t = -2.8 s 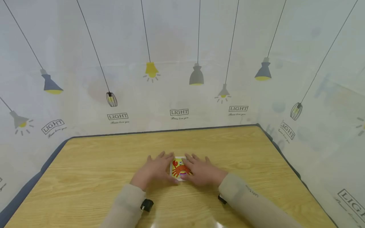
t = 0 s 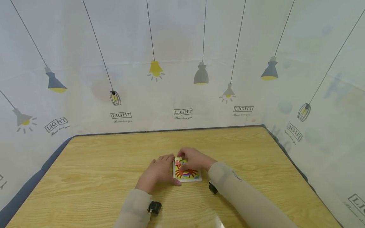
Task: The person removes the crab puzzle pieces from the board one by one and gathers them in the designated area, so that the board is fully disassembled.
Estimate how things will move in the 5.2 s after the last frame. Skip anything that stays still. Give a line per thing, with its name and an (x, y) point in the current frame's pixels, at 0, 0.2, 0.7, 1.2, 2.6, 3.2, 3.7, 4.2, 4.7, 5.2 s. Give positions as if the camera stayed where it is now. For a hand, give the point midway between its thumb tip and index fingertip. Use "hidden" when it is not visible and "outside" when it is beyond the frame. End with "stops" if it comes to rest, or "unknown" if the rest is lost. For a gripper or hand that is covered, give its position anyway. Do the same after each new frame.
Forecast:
right hand: (179, 161) (179, 160) (180, 160) (182, 155) (203, 151) (187, 161) stops

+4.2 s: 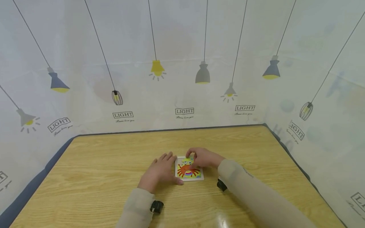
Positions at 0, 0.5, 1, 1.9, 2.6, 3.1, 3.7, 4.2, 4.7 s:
yellow puzzle piece with crab eyes: (188, 161) (187, 161) (187, 160) (189, 160) (202, 148) (221, 151) stops
right hand: (188, 161) (188, 160) (187, 160) (189, 159) (202, 146) (220, 149) (221, 152) (220, 151) (217, 147)

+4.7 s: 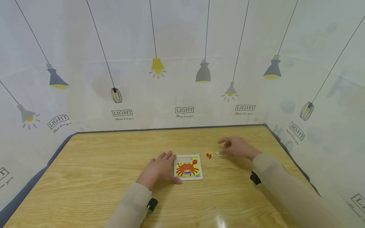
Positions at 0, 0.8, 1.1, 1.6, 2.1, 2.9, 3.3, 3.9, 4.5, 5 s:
right hand: (217, 146) (196, 159) (196, 160) (196, 160) (196, 160) (196, 159) (195, 160) (195, 157) (194, 158) (199, 153)

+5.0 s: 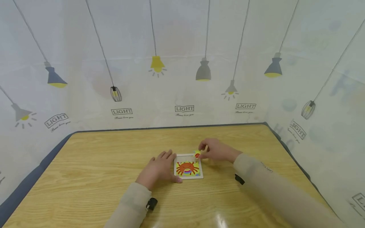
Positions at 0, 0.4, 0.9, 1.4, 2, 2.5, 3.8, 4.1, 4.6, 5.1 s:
puzzle piece with rounded red crab claw: (197, 155) (222, 145) (234, 152) stops
right hand: (199, 152) (222, 144) (234, 150) (233, 149) (211, 142) (185, 156) (183, 164) stops

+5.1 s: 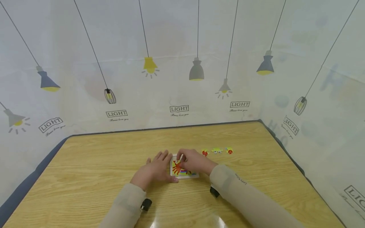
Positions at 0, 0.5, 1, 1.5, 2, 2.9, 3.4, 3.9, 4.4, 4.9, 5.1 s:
puzzle piece with red crab legs: (176, 165) (177, 165) (176, 164) (176, 161) (183, 162) (238, 144) (240, 149) (239, 149) (239, 150) (224, 167) (211, 165)
right hand: (179, 162) (180, 161) (179, 161) (179, 157) (183, 158) (234, 142) (236, 148) (237, 147) (236, 149) (221, 165) (210, 164)

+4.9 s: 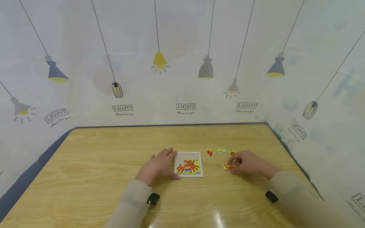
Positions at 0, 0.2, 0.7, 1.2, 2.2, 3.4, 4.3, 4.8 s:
puzzle piece with red crab legs: (229, 168) (216, 165) (212, 164) (212, 164) (211, 164) hidden hidden hidden
right hand: (227, 165) (215, 164) (228, 148) (233, 150) (210, 162) (188, 162) stops

